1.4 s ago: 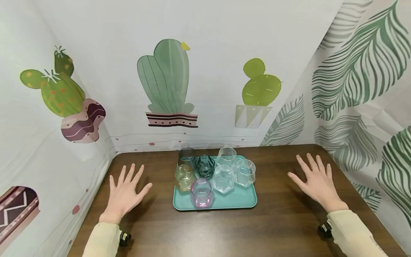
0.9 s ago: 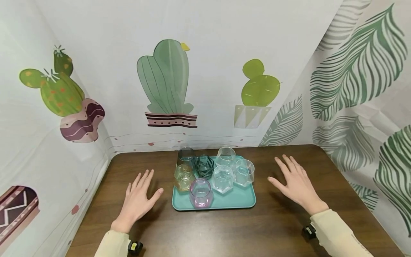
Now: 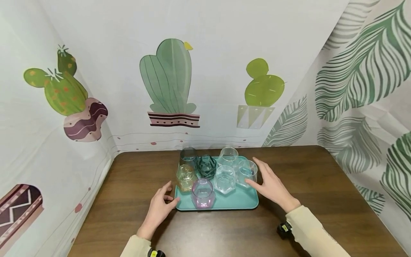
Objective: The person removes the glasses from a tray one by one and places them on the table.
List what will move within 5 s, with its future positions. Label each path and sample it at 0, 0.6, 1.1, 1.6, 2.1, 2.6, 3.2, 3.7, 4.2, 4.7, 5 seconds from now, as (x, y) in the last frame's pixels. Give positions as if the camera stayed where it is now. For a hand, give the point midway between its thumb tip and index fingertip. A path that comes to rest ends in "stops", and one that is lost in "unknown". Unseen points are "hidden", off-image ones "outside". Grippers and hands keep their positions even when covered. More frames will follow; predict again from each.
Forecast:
iridescent clear hexagonal glass: (247, 173) (247, 173) (250, 171) (263, 164) (269, 154) (268, 149) stops
right hand: (251, 170) (248, 170) (253, 168) (267, 161) (274, 151) (273, 144) (272, 144) (272, 144) (275, 145) (274, 150) (268, 154)

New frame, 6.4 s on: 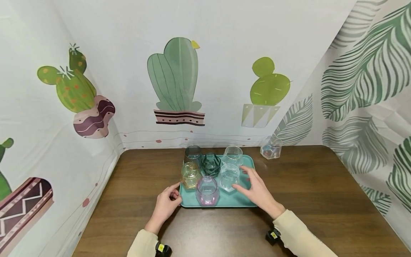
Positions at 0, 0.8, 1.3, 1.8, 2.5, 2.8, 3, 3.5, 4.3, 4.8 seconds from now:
clear hexagonal glass: (229, 178) (230, 178) (234, 180) (243, 183) (255, 180) (263, 177) (268, 175) (280, 172) (296, 163) (297, 154)
right hand: (237, 176) (232, 175) (236, 178) (245, 181) (259, 177) (267, 175) (273, 174) (286, 171) (302, 161) (303, 151)

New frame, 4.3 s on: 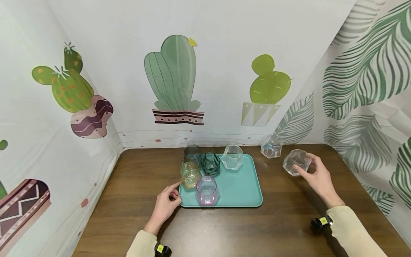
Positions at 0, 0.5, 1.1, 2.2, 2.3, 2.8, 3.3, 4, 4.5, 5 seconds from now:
clear hexagonal glass: (297, 162) (297, 153) (294, 146) stops
right hand: (303, 160) (304, 150) (301, 143) (299, 142) (299, 142) (303, 145) (306, 152) (297, 160) (285, 164) (270, 164)

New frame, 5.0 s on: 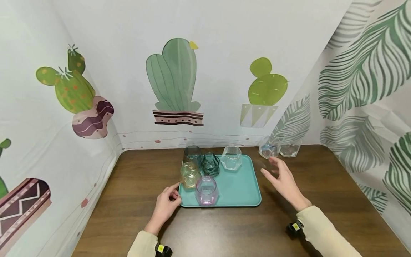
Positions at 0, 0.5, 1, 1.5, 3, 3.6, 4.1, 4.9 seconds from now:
clear hexagonal glass: (231, 158) (231, 158) (231, 158) (231, 158) (239, 167) (253, 170) (268, 170) (293, 168)
right hand: (268, 164) (252, 160) (241, 156) (236, 154) (239, 163) (254, 167) (271, 167) (298, 165)

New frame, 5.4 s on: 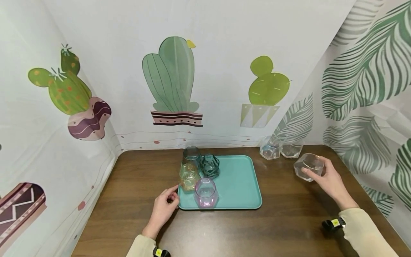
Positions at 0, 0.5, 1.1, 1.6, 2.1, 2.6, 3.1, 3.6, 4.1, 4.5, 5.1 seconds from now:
clear hexagonal glass: (309, 167) (319, 161) (318, 152) (314, 147) stops
right hand: (313, 164) (324, 157) (325, 147) (321, 142) (320, 143) (321, 142) (323, 146) (326, 150) (321, 156) (313, 159) (296, 162)

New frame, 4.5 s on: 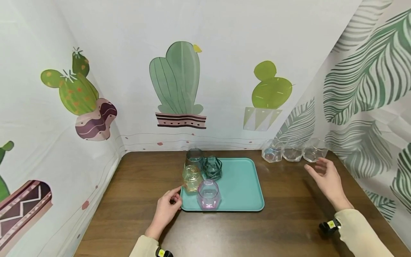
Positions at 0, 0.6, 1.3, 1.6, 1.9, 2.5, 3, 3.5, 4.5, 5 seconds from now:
purple hexagonal glass: (209, 195) (209, 195) (209, 195) (209, 195) (209, 195) (209, 195) (209, 195) (209, 194) (212, 195) (222, 195)
right hand: (315, 162) (298, 165) (277, 168) (266, 171) (255, 175) (235, 181) (220, 188) (211, 191) (212, 192) (222, 193)

